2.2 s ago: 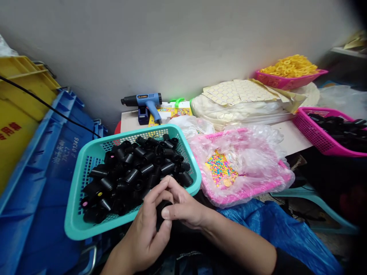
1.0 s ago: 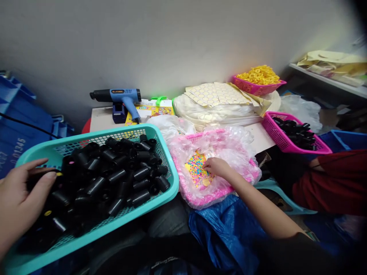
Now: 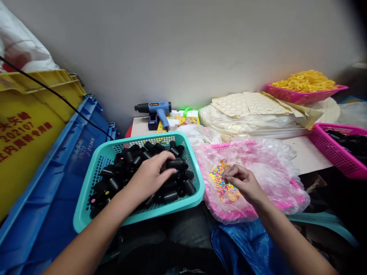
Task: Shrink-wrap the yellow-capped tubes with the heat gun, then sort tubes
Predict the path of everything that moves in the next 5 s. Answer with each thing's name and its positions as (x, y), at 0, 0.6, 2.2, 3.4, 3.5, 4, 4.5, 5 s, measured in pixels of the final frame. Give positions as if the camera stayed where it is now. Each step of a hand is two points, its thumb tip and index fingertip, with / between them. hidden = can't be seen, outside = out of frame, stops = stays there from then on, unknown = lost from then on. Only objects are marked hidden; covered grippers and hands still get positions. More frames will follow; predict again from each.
black plastic tube: (165, 165) (161, 206) hidden hidden hidden hidden hidden hidden
black plastic tube: hidden hidden hidden (165, 190) (164, 190) (160, 194) (155, 199) (151, 200)
small pink cap: (224, 177) (165, 206) hidden hidden hidden hidden hidden hidden
small yellow cap: hidden hidden hidden (168, 187) (167, 188) (163, 194) hidden hidden
left hand: (175, 170)/(177, 162) (164, 212)/(168, 195) (145, 186)/(150, 175) (163, 196)/(167, 179) (163, 196)/(167, 179) (160, 203)/(168, 186) (157, 198)/(165, 199) (153, 193)/(159, 200)
right hand: (223, 176)/(226, 179) (165, 207)/(163, 205) (229, 184)/(233, 185) (172, 187)/(167, 187) (172, 187)/(167, 188) (160, 196)/(159, 181) (172, 191)/(162, 183) (177, 189)/(166, 183)

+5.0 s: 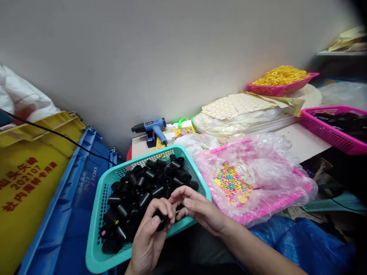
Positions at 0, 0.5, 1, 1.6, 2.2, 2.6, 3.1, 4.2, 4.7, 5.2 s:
black plastic tube: hidden hidden hidden hidden (165, 218) (169, 216) (142, 213) hidden hidden (170, 215)
small pink cap: hidden hidden hidden hidden (216, 168) (172, 229) hidden hidden hidden hidden
right hand: (182, 203)/(172, 199) (242, 182)/(248, 184) (245, 188)/(250, 186) (241, 188)/(244, 190) (216, 170)/(216, 168) (177, 218)/(174, 220) (190, 218)/(185, 217) (217, 168)/(217, 164) (219, 184)/(222, 182) (187, 200)/(184, 202)

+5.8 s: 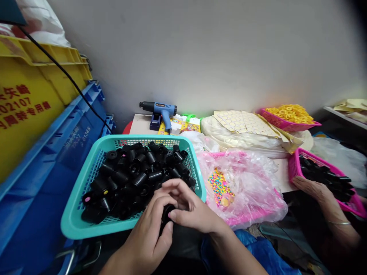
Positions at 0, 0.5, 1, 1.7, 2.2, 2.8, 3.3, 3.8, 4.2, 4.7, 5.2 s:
black plastic tube: (167, 213) (159, 205) hidden hidden hidden hidden hidden hidden hidden hidden hidden
black plastic tube: hidden hidden hidden hidden (175, 197) (175, 208) (132, 191) (133, 157) stops
black plastic tube: hidden hidden hidden hidden hidden hidden hidden hidden hidden (174, 199) (173, 210)
small yellow cap: hidden hidden hidden hidden (182, 197) (173, 208) (153, 180) (134, 154) stops
small pink cap: hidden hidden hidden hidden hidden hidden hidden hidden hidden (190, 199) (176, 211)
left hand: (169, 218)/(179, 200) (161, 202)/(164, 204) unknown
right hand: (168, 216)/(166, 188) (203, 189)/(193, 178) (218, 189)/(220, 189) (218, 181)/(221, 183) (190, 199)/(188, 197) (181, 214)/(175, 191) (232, 174)/(222, 174) (212, 195)/(217, 196) (218, 185)/(218, 186) (191, 198)/(188, 196) (176, 213)/(171, 188)

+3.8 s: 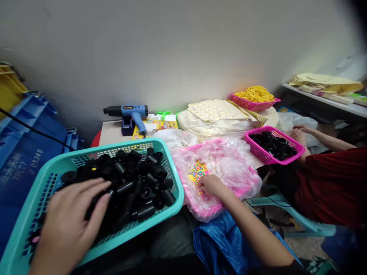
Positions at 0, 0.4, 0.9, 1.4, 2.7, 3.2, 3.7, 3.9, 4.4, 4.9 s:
black plastic tube: hidden hidden (142, 209) (138, 223) hidden hidden hidden hidden hidden hidden
black plastic tube: hidden hidden hidden hidden hidden (153, 201) (142, 216) (136, 215) (137, 218) (137, 226)
small pink cap: hidden hidden (157, 205) (140, 224) hidden hidden hidden hidden hidden hidden
small pink cap: hidden hidden hidden hidden hidden hidden (155, 206) (147, 209) (139, 217) (139, 226)
left hand: (111, 199)/(116, 182) (160, 201)/(176, 191) (138, 218)/(149, 199) (141, 231)/(150, 212) (143, 210)/(148, 203) (152, 210)/(160, 194) (141, 225)/(147, 206) (132, 225)/(143, 202) (143, 224)/(148, 210) (147, 230)/(154, 220)
right hand: (197, 187)/(202, 187) (199, 178)/(199, 178) (157, 204)/(156, 202) (137, 227)/(134, 200) (201, 191)/(206, 191) (201, 182)/(203, 184) (155, 206)/(151, 203) (151, 209)/(148, 193) (137, 222)/(139, 217) (137, 236)/(137, 200)

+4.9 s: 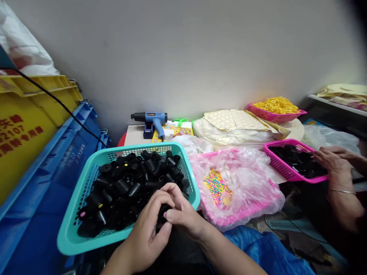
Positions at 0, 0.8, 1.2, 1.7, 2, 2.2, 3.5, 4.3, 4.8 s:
black plastic tube: hidden hidden hidden (161, 208) (160, 211) (160, 212) (112, 189) (136, 176) (136, 176)
small pink cap: hidden hidden hidden (204, 193) (167, 205) (165, 212) hidden (141, 172) (141, 172)
left hand: (172, 220)/(178, 212) (155, 198)/(157, 192) (166, 203)/(170, 195) (158, 213)/(164, 191) (159, 218)/(165, 201) (158, 220)/(164, 202) (116, 184)/(121, 184) (165, 208)/(166, 201) (162, 201)/(165, 187)
right hand: (166, 221)/(162, 194) (211, 199)/(215, 199) (210, 198)/(214, 198) (202, 188)/(201, 190) (167, 208)/(164, 205) (162, 212)/(160, 211) (219, 184)/(218, 187) (213, 196)/(217, 194) (214, 193)/(216, 192)

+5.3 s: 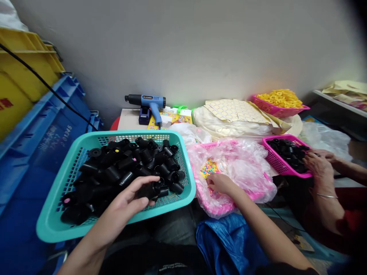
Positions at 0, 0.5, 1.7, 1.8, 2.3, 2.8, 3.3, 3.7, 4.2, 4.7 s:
black plastic tube: (147, 191) (162, 199) (164, 200) (166, 209) (158, 209) (129, 199) (101, 162) (107, 160) stops
black plastic tube: hidden hidden hidden hidden hidden hidden hidden hidden (169, 185) (164, 196)
small pink cap: hidden hidden (168, 200) (171, 207) (161, 209) (143, 191) (125, 171) (110, 156) stops
left hand: (149, 194)/(154, 179) (160, 207)/(167, 189) (165, 209)/(173, 193) (166, 215)/(176, 198) (160, 213)/(171, 200) (132, 190)/(137, 196) (110, 158)/(114, 154) (154, 178)/(156, 169) (175, 188)/(182, 175) (166, 201)/(170, 185)
right hand: (206, 185)/(211, 186) (178, 199)/(178, 192) (168, 201)/(169, 193) (165, 215)/(162, 187) (159, 217)/(163, 192) (229, 163)/(221, 161) (204, 183)/(208, 183) (204, 183)/(208, 184) (208, 174)/(206, 174) (168, 199)/(165, 197)

